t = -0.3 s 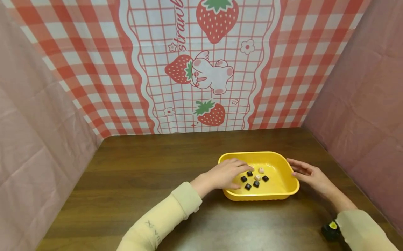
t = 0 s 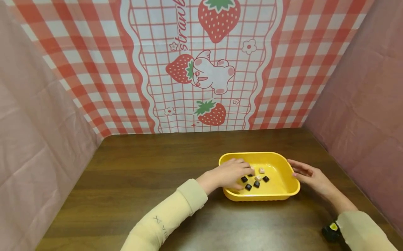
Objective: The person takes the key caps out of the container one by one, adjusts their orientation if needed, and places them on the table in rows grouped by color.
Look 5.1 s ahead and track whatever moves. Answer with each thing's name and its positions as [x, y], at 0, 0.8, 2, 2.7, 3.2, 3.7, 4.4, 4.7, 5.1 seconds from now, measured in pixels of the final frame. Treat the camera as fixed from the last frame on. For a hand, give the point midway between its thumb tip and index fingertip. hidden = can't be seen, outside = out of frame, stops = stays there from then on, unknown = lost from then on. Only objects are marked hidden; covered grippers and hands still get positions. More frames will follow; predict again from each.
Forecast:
black key cap: [248, 187] [249, 187] [236, 172] [205, 170] [197, 170] [196, 167] [200, 164] stops
left hand: [253, 181] [252, 187] [239, 173] [208, 171] [201, 171] [200, 168] [204, 165] stops

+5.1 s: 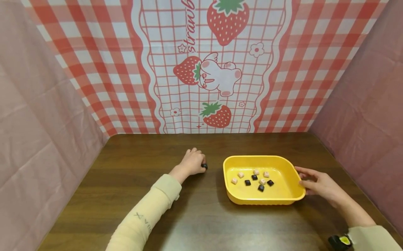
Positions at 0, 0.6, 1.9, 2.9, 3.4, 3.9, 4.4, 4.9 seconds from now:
black key cap: [247, 183] [247, 183] [247, 183] [248, 182] [245, 178] [236, 171] [220, 161] [201, 155]
left hand: [208, 167] [215, 160] [251, 180] [251, 182] [247, 179] [239, 172] [222, 162] [204, 157]

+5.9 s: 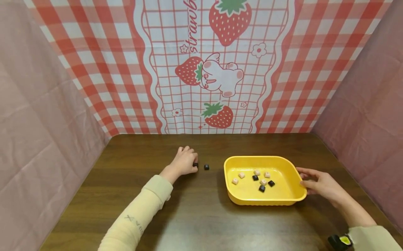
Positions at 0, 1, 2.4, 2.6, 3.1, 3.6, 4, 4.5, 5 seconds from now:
black key cap: [262, 188] [262, 188] [262, 188] [262, 188] [262, 188] [262, 189] [263, 189] [261, 187] [256, 181]
left hand: [199, 165] [203, 161] [244, 163] [251, 167] [262, 180] [265, 188] [266, 188] [264, 188] [259, 182]

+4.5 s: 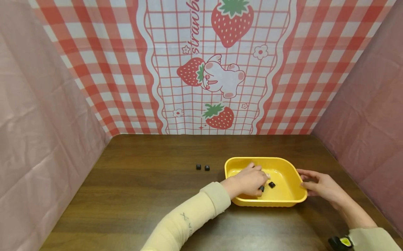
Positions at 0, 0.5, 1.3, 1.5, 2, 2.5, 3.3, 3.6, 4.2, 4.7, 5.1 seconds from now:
black key cap: [262, 188] [257, 182] [236, 170] [230, 167] [217, 160] [205, 159] [191, 163] [190, 165] [191, 166] hidden hidden
left hand: [265, 189] [259, 183] [239, 171] [233, 167] [220, 161] [208, 159] [195, 163] [194, 165] [194, 166] [196, 163] [206, 160]

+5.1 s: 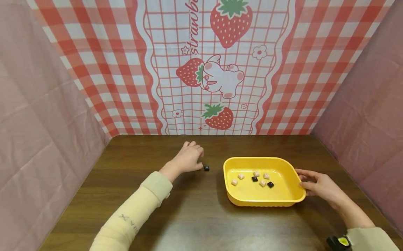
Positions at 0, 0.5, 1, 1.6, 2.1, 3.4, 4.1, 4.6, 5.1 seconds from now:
black key cap: [255, 179] [255, 179] [255, 179] [255, 179] [255, 179] hidden [255, 179] [251, 176] [243, 172]
left hand: [205, 160] [225, 161] [242, 165] [257, 175] [260, 178] [258, 177] [258, 179] [255, 174] [247, 170]

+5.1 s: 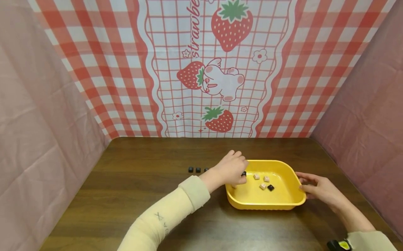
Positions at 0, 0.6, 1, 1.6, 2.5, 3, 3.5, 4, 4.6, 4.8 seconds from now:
black key cap: [244, 174] [228, 168] [215, 166] [195, 164] [182, 167] [182, 168] hidden hidden hidden [182, 168]
left hand: [248, 173] [230, 168] [217, 167] [198, 164] [186, 168] [185, 169] [187, 166] [200, 160] [221, 163] [229, 166]

